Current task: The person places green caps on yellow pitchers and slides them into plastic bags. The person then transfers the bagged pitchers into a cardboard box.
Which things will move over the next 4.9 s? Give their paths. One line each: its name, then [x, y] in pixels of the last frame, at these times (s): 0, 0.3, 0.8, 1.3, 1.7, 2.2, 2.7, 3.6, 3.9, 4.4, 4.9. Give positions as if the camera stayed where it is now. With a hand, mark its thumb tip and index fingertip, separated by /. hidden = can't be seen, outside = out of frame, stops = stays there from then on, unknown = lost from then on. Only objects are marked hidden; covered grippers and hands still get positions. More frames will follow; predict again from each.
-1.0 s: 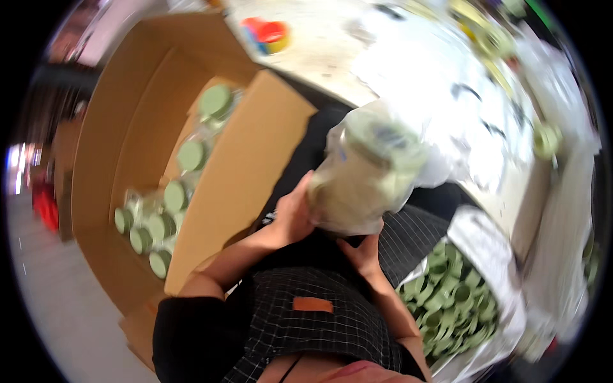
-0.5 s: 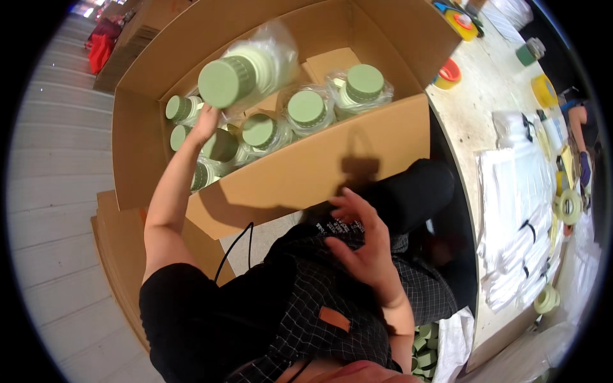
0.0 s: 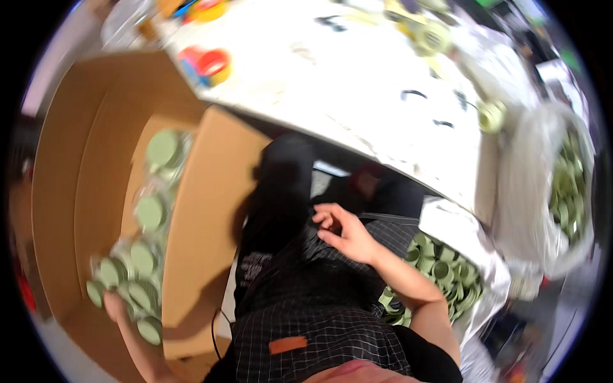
bagged yellow pitcher with green cap: [116, 270] [113, 248] stops
yellow pitcher: [432, 36] [432, 36] [455, 54] [375, 241] [365, 223] [367, 239] [372, 238] [342, 212] [361, 227] [394, 255] [390, 250]
green cup-shaped cap: hidden hidden hidden hidden hidden [448, 283] [357, 285] [319, 267] [332, 273] hidden hidden
green base ring: hidden hidden hidden hidden hidden hidden hidden [402, 273] [392, 254] [419, 249] [420, 242]
left hand: [115, 286]/[111, 287] [258, 221]/[255, 197] [288, 219]/[295, 201] [343, 225]/[345, 213] [333, 203]/[338, 195] [347, 216]/[356, 213] [408, 196]/[399, 195] [337, 198]/[338, 191] [347, 220]/[341, 205] [353, 242]/[363, 229] [358, 260]/[364, 229]
right hand: [321, 235]/[317, 211] [410, 109]/[426, 92] [461, 73]/[474, 57] [443, 262]/[441, 254] [370, 264]/[378, 262] [427, 292]/[462, 281] [399, 265]/[405, 259] [417, 278]/[415, 270] [370, 266]/[391, 254] [407, 283]/[416, 250] [415, 263]/[419, 231]

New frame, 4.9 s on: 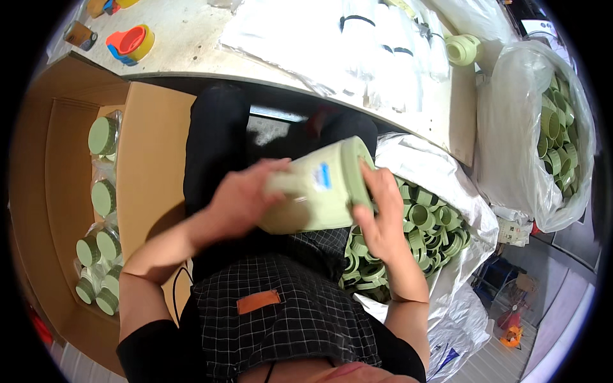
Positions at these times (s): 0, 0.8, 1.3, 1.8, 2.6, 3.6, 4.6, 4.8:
yellow pitcher: [308, 191] [340, 166] [352, 156] [309, 191] [281, 154] [94, 211] [82, 224] [82, 224]
green cup-shaped cap: hidden [296, 170] [319, 156] [247, 211] hidden [87, 211] [76, 227] [76, 227]
green base ring: [358, 177] [362, 172] [357, 171] [360, 175] [294, 105] hidden hidden hidden
clear plastic bag: hidden [313, 38] [287, 37] [337, 80] [294, 125] [101, 212] [86, 223] [86, 223]
yellow pitcher: hidden hidden hidden hidden outside outside [212, 129] [220, 152]
left hand: [290, 207]/[290, 169] [341, 42]/[338, 39] [318, 29]/[307, 34] [358, 130]/[355, 139] [255, 197]/[246, 164] [113, 225]/[116, 223] [182, 125]/[158, 101] [182, 115]/[179, 121]
right hand: [353, 204]/[358, 163] [362, 179]/[360, 155] [342, 134]/[338, 115] [356, 137]/[360, 124] [300, 198]/[311, 182] [233, 184]/[221, 160] [222, 186]/[200, 180] [228, 211]/[213, 198]

